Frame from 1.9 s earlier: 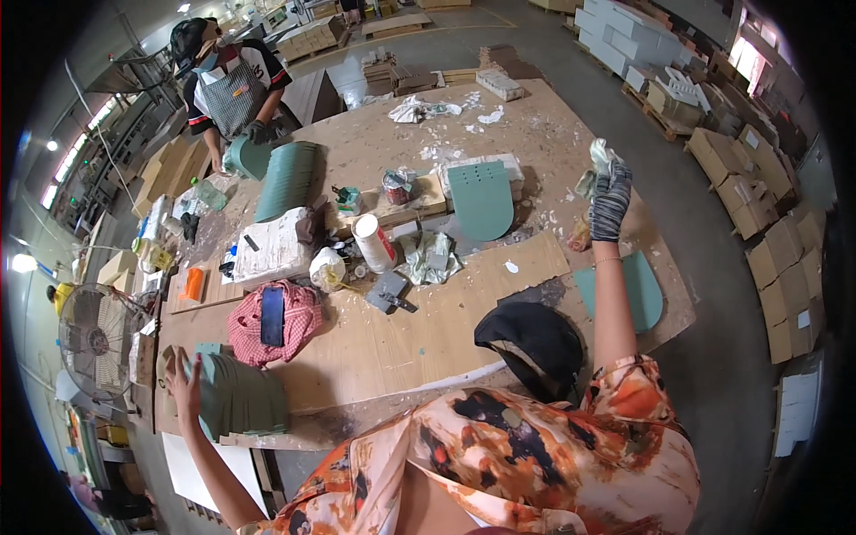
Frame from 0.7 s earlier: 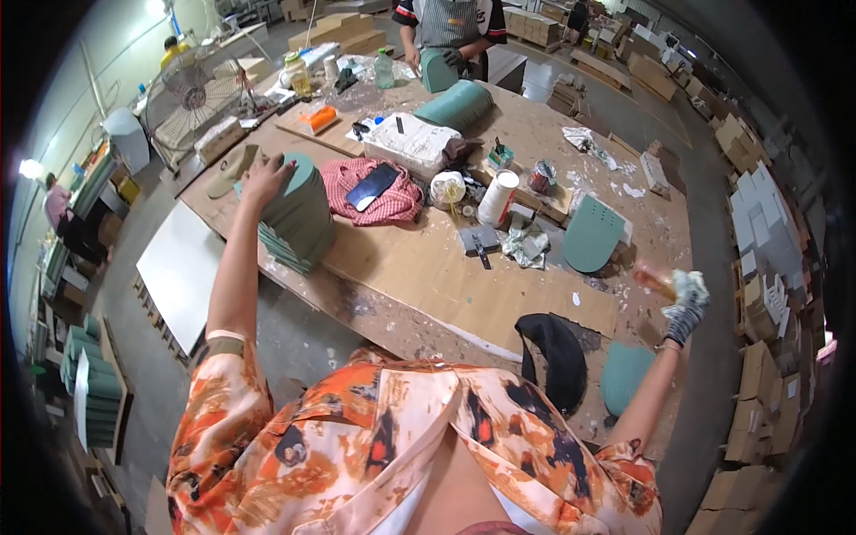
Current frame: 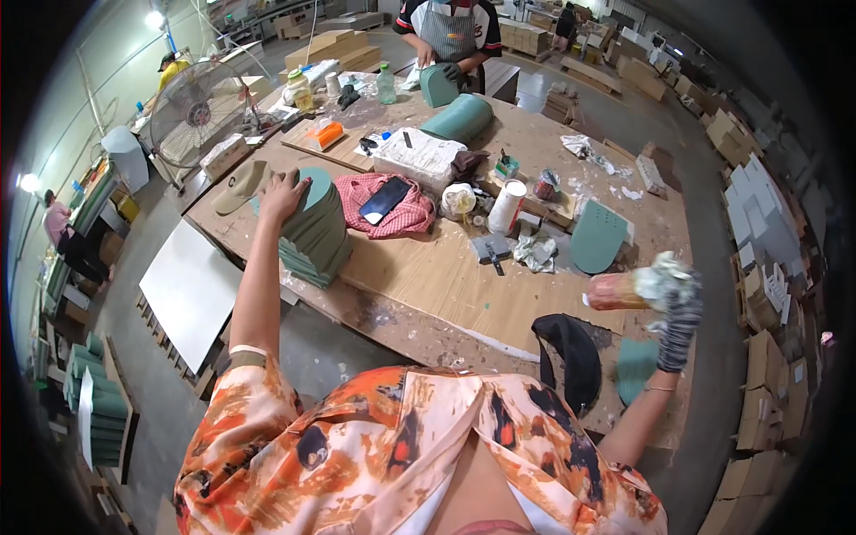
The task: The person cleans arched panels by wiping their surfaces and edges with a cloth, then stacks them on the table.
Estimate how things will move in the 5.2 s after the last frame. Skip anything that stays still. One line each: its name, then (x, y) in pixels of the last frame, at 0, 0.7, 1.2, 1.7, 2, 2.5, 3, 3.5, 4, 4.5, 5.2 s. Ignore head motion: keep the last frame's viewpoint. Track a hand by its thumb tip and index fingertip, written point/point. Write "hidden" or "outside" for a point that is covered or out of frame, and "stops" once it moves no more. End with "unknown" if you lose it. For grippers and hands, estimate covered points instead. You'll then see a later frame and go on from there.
white wiping cloth: (661, 280) (758, 444) (712, 373) hidden (699, 294) (662, 309) (676, 315) (647, 318) (470, 271) (526, 288) (492, 267)
small bottle of amber liquid: (617, 292) (779, 442) (664, 352) (801, 396) (668, 290) (648, 314) (653, 308) stops
green arched panel: (598, 237) (598, 237) (598, 237) (598, 237) (598, 237) (606, 237) (613, 253) (558, 262) (509, 288) (485, 293) (460, 289)
left hand: (306, 182)/(293, 171) (313, 183)/(298, 171) (303, 186)/(290, 174) (290, 170)/(290, 157) (475, 177)/(481, 162) (583, 241)/(603, 214) (594, 251)/(611, 232) (536, 265)/(537, 261) (470, 294)/(472, 287) (460, 301)/(460, 293) (440, 299)/(442, 289)
right hand: (669, 287)/(681, 274) (774, 413)/(796, 404) (719, 380)/(743, 375) unknown

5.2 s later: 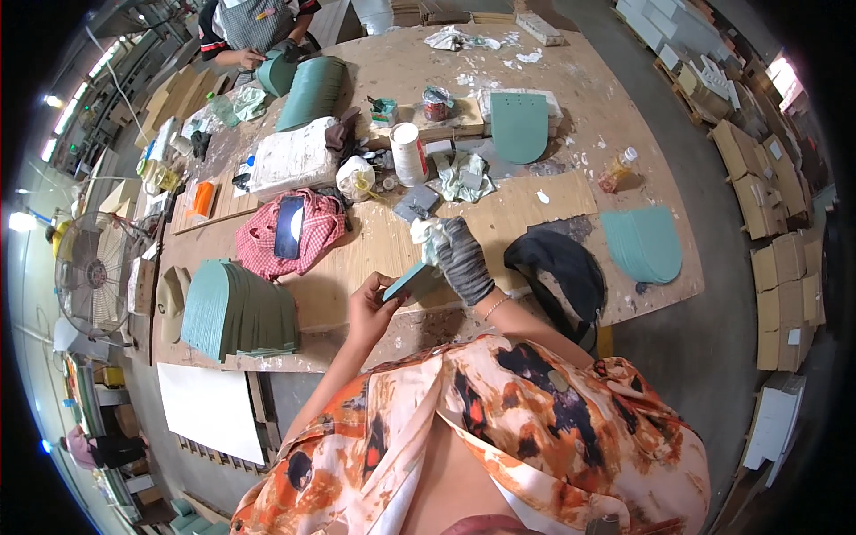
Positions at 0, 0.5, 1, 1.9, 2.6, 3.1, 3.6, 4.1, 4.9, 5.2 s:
white wiping cloth: (429, 238) (378, 276) (443, 265) (427, 269) (459, 170) (348, 219) (417, 231) (463, 245) (403, 180) (388, 211)
green arched panel: (412, 280) (407, 285) (403, 290) (378, 239) (401, 223) (356, 266) (335, 239) (341, 253) (394, 230) (366, 213)
left hand: (399, 299)/(394, 290) (394, 306)/(386, 295) (384, 310)/(384, 303) (356, 274)/(341, 252) (372, 274)/(369, 255) (376, 262)/(359, 242) (310, 263)/(305, 241) (295, 255)/(309, 234) (341, 219)/(377, 199) (328, 215)/(363, 195)
right hand: (437, 236)/(437, 226) (394, 268)/(390, 258) (451, 256)/(445, 260) (438, 232)/(430, 220) (437, 183)/(443, 167) (374, 213)/(365, 193) (424, 213)/(416, 202) (480, 230)/(469, 227) (404, 205)/(396, 169) (407, 234)/(391, 211)

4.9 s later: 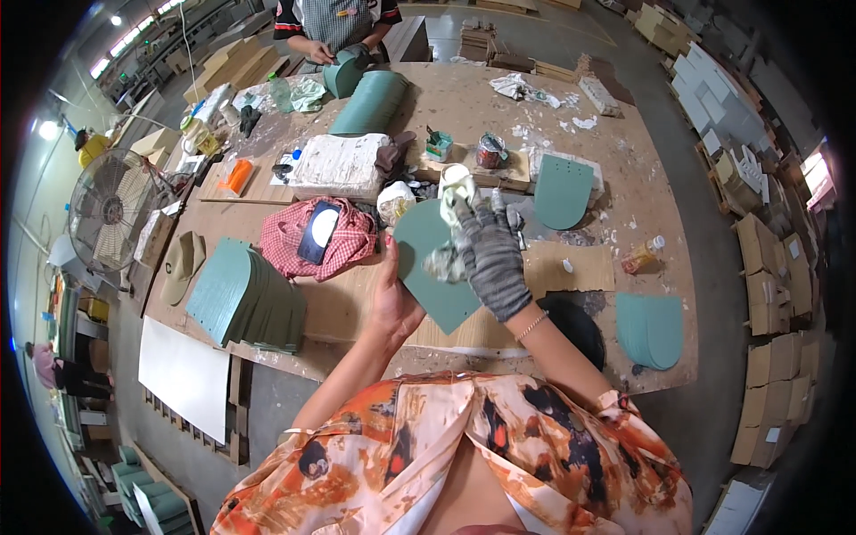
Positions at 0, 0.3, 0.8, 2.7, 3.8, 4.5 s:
white wiping cloth: (452, 221) (428, 244) (513, 276) (480, 240) (546, 197) (485, 261)
green arched panel: (432, 265) (405, 235) (431, 248) (401, 264) (404, 274) (421, 302)
left hand: (386, 242)/(423, 231) (374, 234)/(410, 224) (391, 231)/(394, 219) (358, 243)/(395, 228) (390, 266)/(393, 260) (423, 313)/(414, 293)
right hand: (448, 245)/(448, 208) (440, 271)/(430, 245) (485, 266)/(480, 261) (493, 243)/(483, 225) (550, 231)/(547, 213) (474, 269)/(470, 256)

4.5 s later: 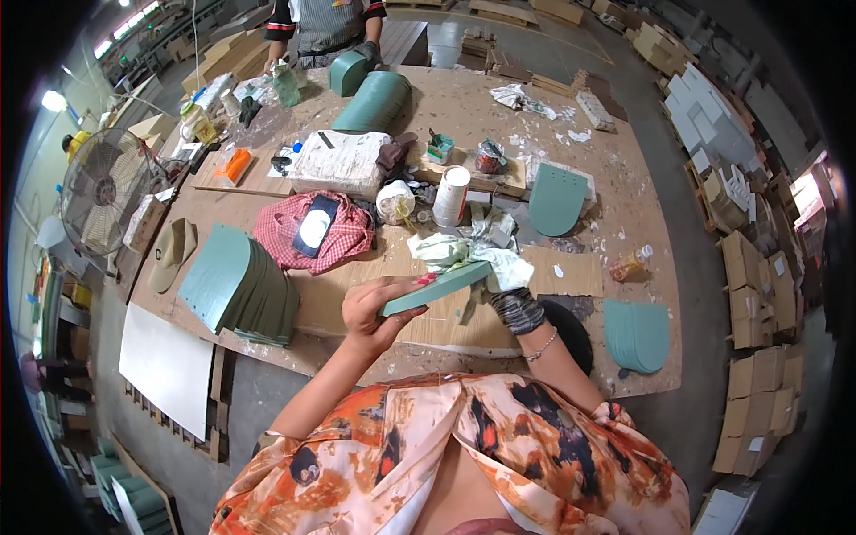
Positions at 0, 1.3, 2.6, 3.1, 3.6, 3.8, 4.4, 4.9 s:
white wiping cloth: (481, 261) (466, 329) (548, 287) (716, 344) (724, 243) (661, 238) (623, 249) (632, 251)
green arched panel: (435, 288) (210, 254) (228, 260) stops
left hand: (424, 306)/(417, 285) (198, 199)/(204, 214) (239, 267)/(230, 205) (250, 249)/(228, 194) (232, 225)/(221, 187) (249, 221)/(242, 184) (269, 225)/(257, 194) (304, 222)/(290, 190)
right hand: (470, 267)/(467, 255) (483, 338)/(477, 342) (552, 294)/(545, 294) (723, 327)/(719, 333) (726, 247)/(731, 236) (668, 234)/(668, 227) (632, 242)/(636, 243) (637, 246)/(644, 247)

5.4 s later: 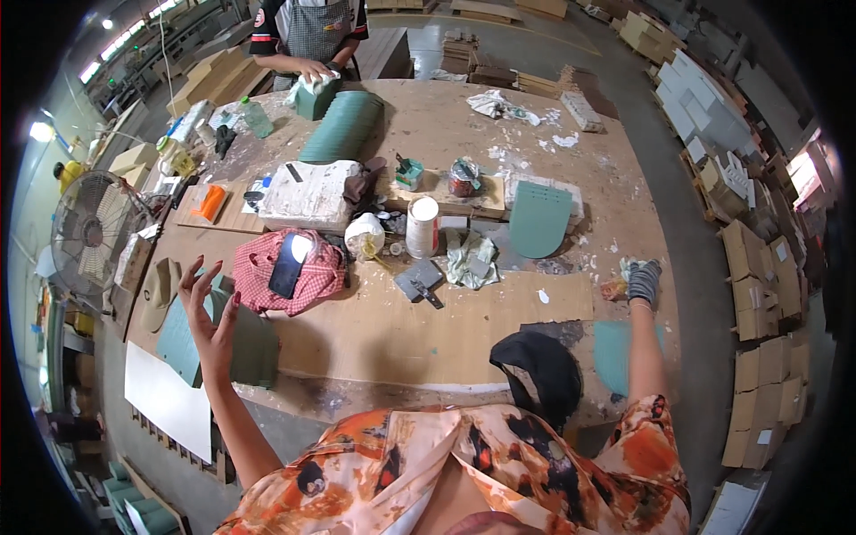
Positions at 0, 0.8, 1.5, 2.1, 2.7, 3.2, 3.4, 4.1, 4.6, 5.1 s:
white wiping cloth: (627, 272) (672, 328) (709, 294) (700, 349) (726, 357) (665, 281) (629, 279) (677, 292) (723, 298) (436, 304)
small bottle of amber liquid: (614, 289) (674, 291) (665, 303) (659, 341) (703, 344) (636, 287) (610, 282) (621, 275) stops
green arched panel: (539, 219) (539, 219) (539, 219) (539, 219) (539, 219) (539, 219) (541, 219) (554, 217) (541, 252) (414, 335)
left hand: (237, 298)/(220, 265) (198, 321)/(177, 294) (169, 321)/(152, 299) (355, 255)/(352, 240) (525, 212)/(533, 182) (512, 230)/(527, 191) (513, 227)/(527, 198) (529, 240)/(541, 208) (512, 259)/(511, 250) (407, 345)/(406, 334)
right hand: (637, 263)/(653, 263) (639, 273)/(636, 255) (686, 307)/(693, 282) (698, 352)/(714, 343) (718, 384)/(724, 369) (666, 284)/(675, 275) (639, 269)/(648, 264) (690, 295)/(690, 290) (718, 310)/(719, 303) (449, 319)/(446, 300)

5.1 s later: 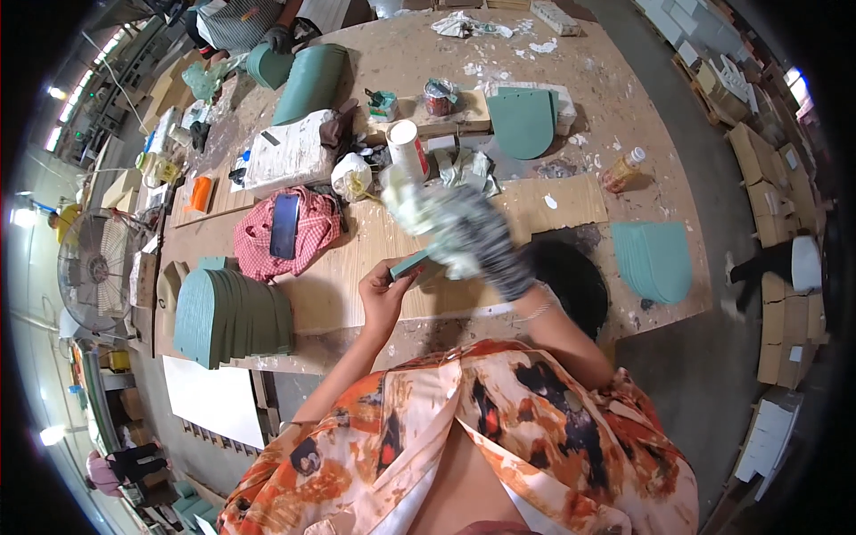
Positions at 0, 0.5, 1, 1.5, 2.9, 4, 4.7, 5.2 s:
white wiping cloth: (425, 221) (448, 236) (388, 293) (432, 250) (442, 252) (470, 246) (460, 269) (418, 281)
green arched panel: (416, 262) (426, 264) (445, 241) (418, 274) (421, 276) (435, 281) (423, 291) (412, 286)
left hand: (413, 276)/(409, 265) (417, 288)/(419, 280) (410, 278)/(407, 256) (417, 287)/(420, 283) (414, 289)/(416, 275) (422, 299)/(426, 291) (418, 305)/(416, 296) (432, 289)/(405, 271)
right hand: (442, 234)/(435, 214) (445, 239)/(447, 227) (387, 277)/(389, 265) (436, 239)/(435, 225) (441, 225)/(439, 234) (464, 233)/(459, 228) (458, 249)/(456, 253) (414, 272)/(410, 258)

